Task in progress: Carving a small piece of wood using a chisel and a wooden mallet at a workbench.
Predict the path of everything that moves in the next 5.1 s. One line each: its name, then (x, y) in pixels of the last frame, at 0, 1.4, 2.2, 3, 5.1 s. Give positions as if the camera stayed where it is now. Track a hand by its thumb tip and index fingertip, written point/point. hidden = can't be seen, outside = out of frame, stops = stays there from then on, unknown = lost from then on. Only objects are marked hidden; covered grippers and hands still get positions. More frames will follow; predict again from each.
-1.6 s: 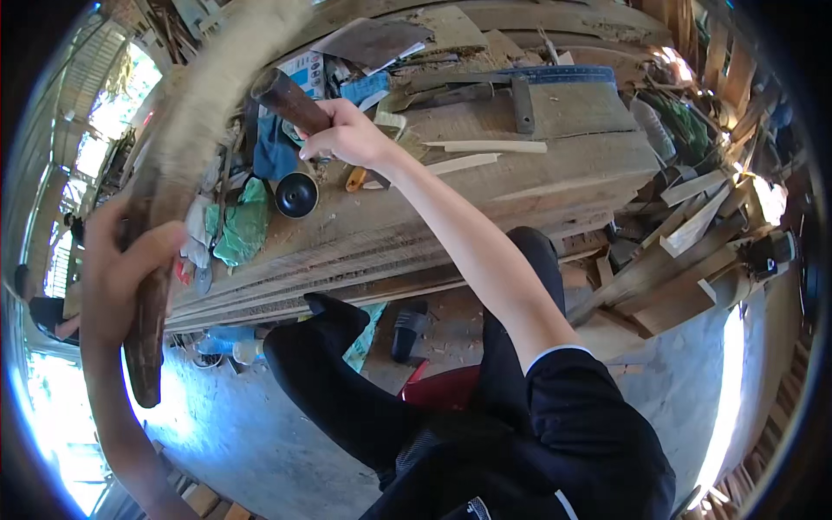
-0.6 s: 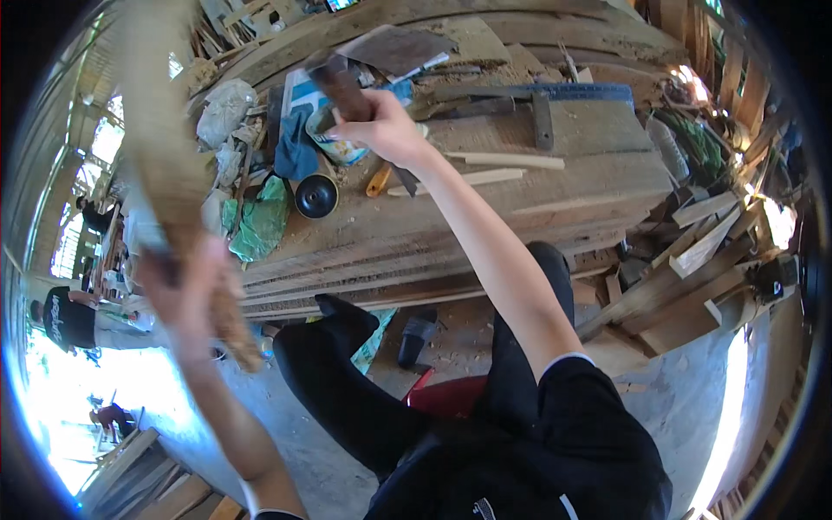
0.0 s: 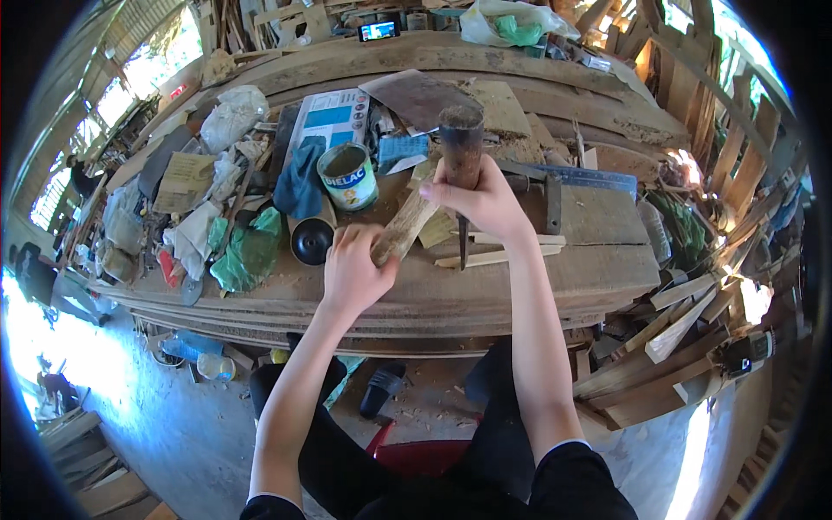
wooden club mallet: (394, 239) (384, 252) stops
chisel with dark wooden handle: (462, 175) (449, 271) (452, 285) (415, 222) (522, 213)
thin pale wood strip: (494, 257) (494, 257) (494, 257) (494, 257) (511, 256)
left hand: (399, 252)/(381, 232) (475, 271)/(463, 264) (464, 302)/(455, 290) (462, 214)/(441, 191) (454, 263)/(450, 257)
right hand: (423, 192)/(439, 193) (495, 188)/(507, 167) (472, 207)/(497, 176) (419, 256)/(421, 242) (479, 217)/(510, 228)

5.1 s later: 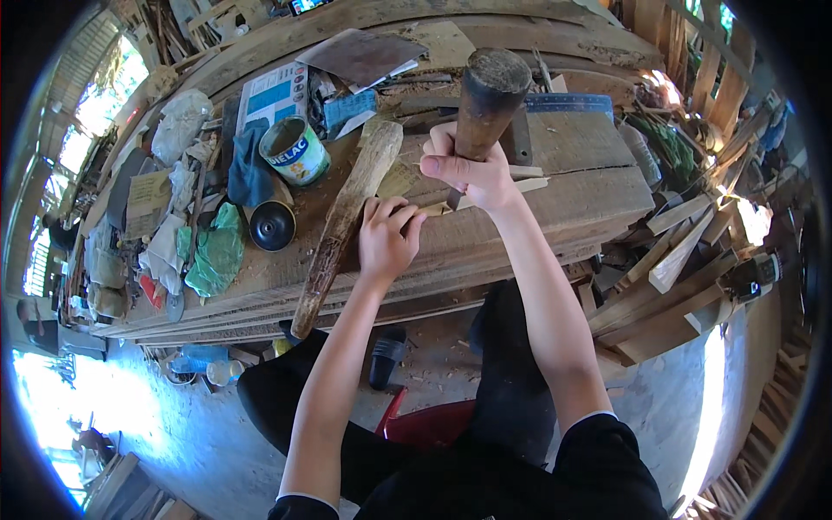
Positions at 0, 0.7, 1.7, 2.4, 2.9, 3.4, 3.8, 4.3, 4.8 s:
wooden club mallet: (346, 218) (346, 218) (346, 218) (346, 218) (346, 218) (346, 218) (346, 218) (348, 208) (46, 159)
chisel with dark wooden handle: (473, 146) (470, 145) (493, 121) (487, 122) (479, 121) (473, 120) (473, 120) (459, 120) (439, 124)
right hand: (422, 160)/(464, 165) (421, 167)/(461, 171) (488, 112)/(473, 120) (482, 113)/(467, 120) (477, 105)/(456, 123) (472, 106)/(452, 128) (472, 106)/(451, 126) (446, 122)/(439, 129) (415, 128)/(414, 131)

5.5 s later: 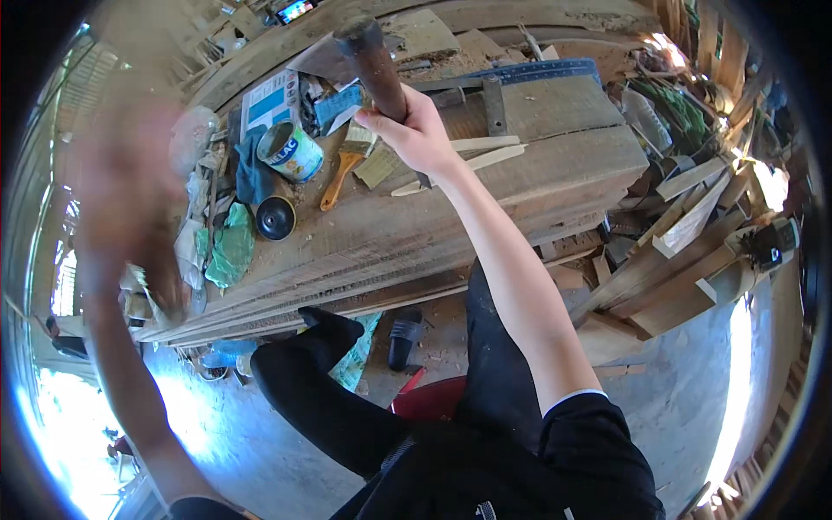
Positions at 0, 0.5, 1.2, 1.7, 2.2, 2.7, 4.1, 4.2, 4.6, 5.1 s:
wooden club mallet: (137, 143) (45, 206) (238, 129) (243, 157) (337, 207) (338, 211) (338, 211) (338, 211) (338, 211) (325, 154)
chisel with dark wooden handle: (395, 110) (388, 112) (363, 123) (385, 114) (427, 107) (497, 94) (457, 98) (457, 96) (455, 98) (417, 105)
right hand: (358, 118)/(372, 111) (359, 126)/(364, 112) (343, 140)/(354, 128) (360, 135)/(367, 123) (397, 137)/(416, 126) (449, 107)/(477, 99) (445, 92)/(440, 95) (451, 89)/(441, 95) (440, 91)/(444, 92) (397, 117)/(414, 95)

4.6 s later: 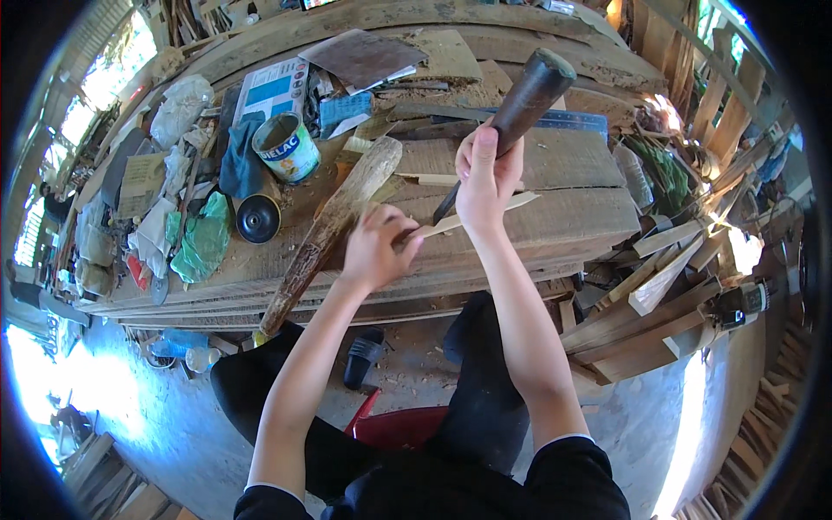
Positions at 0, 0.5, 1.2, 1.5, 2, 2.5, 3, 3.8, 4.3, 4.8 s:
wooden club mallet: (330, 226) (335, 163) (132, 32) (298, 97) (344, 187) (325, 222) stops
chisel with dark wooden handle: (497, 140) (453, 137) (435, 146) (436, 146) (538, 155) (538, 153) (523, 175) (530, 176) (536, 181) (536, 180)
left hand: (412, 235)/(405, 227) (349, 196)/(320, 174) outside (330, 169)/(304, 108) (360, 186)/(343, 165) (434, 233)/(427, 225) (429, 237)/(424, 229) (425, 234)/(418, 227) (420, 220)/(408, 216) (422, 234)/(422, 228)
right hand: (486, 130)/(483, 130) (429, 144)/(452, 125) (415, 149)/(437, 133) (416, 153)/(435, 138) (520, 133)/(541, 140) (520, 133)/(538, 138) (542, 140)/(546, 153) (573, 152)/(565, 168) stops

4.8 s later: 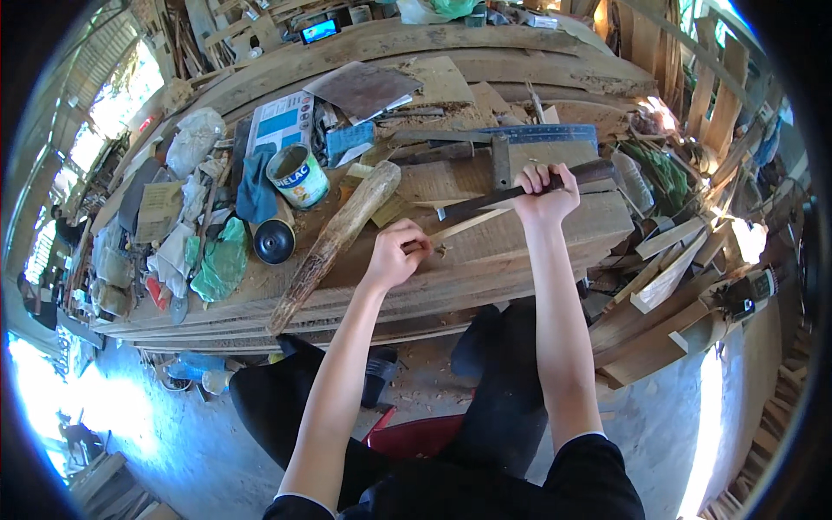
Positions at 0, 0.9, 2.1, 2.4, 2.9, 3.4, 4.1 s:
chisel with dark wooden handle: (526, 191) (588, 213) (532, 234) (546, 309) (522, 300) (553, 258) (510, 162)
thin pale wood strip: (468, 225) (455, 235) (445, 257) (451, 320) (435, 306) (407, 243) (472, 219)
left hand: (426, 250)/(425, 245) (428, 237)/(420, 232) (413, 295)/(400, 265) (390, 357)/(388, 352) (388, 336)/(374, 317) (401, 270)/(391, 261) (436, 234)/(430, 229)
right hand: (562, 164)/(558, 178) (624, 175)/(617, 192) (533, 207)/(524, 206) (554, 301)/(545, 268) (514, 284)/(533, 257) (563, 211)/(561, 233) (499, 122)/(509, 141)

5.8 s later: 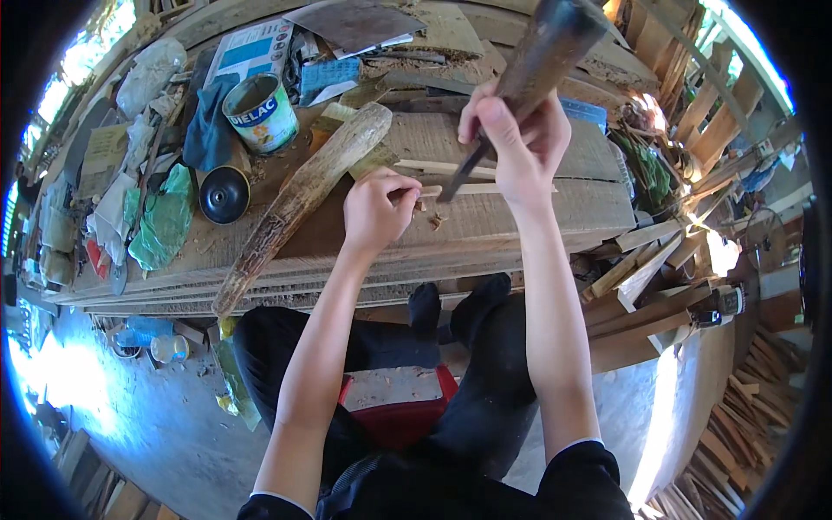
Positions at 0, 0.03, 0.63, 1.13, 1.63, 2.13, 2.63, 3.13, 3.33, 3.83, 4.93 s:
wooden club mallet: (299, 199) (299, 199) (299, 199) (299, 199) (299, 199) (304, 180) outside (415, 28) (363, 125) (347, 184) (324, 207)
chisel with dark wooden handle: (510, 110) (512, 123) (512, 93) (497, 95) (508, 97) (489, 100) (486, 101) (513, 108) (514, 110) (559, 134) (538, 119)
thin pale wood strip: (481, 188) (484, 189) (480, 190) (477, 189) (481, 188) (504, 191) (504, 191) (504, 191) (504, 191) (504, 191) (492, 184)
left hand: (415, 192)/(415, 190) (415, 193)/(415, 190) (414, 193)/(414, 191) (416, 192)/(415, 190) (415, 194)/(415, 191) (315, 197)/(278, 176) (376, 75)/outside (441, 128)/(388, 2) (394, 189)/(342, 142) (374, 196)/(361, 163) (410, 195)/(399, 194)
right hand: (502, 89)/(492, 87) (496, 93)/(495, 87) (479, 59)/(480, 72) (457, 68)/(465, 81) (477, 70)/(489, 85) (437, 95)/(446, 94) (440, 93)/(453, 94) (469, 88)/(480, 104) (488, 86)/(497, 104) (562, 100)/(560, 125) (521, 89)/(517, 135)

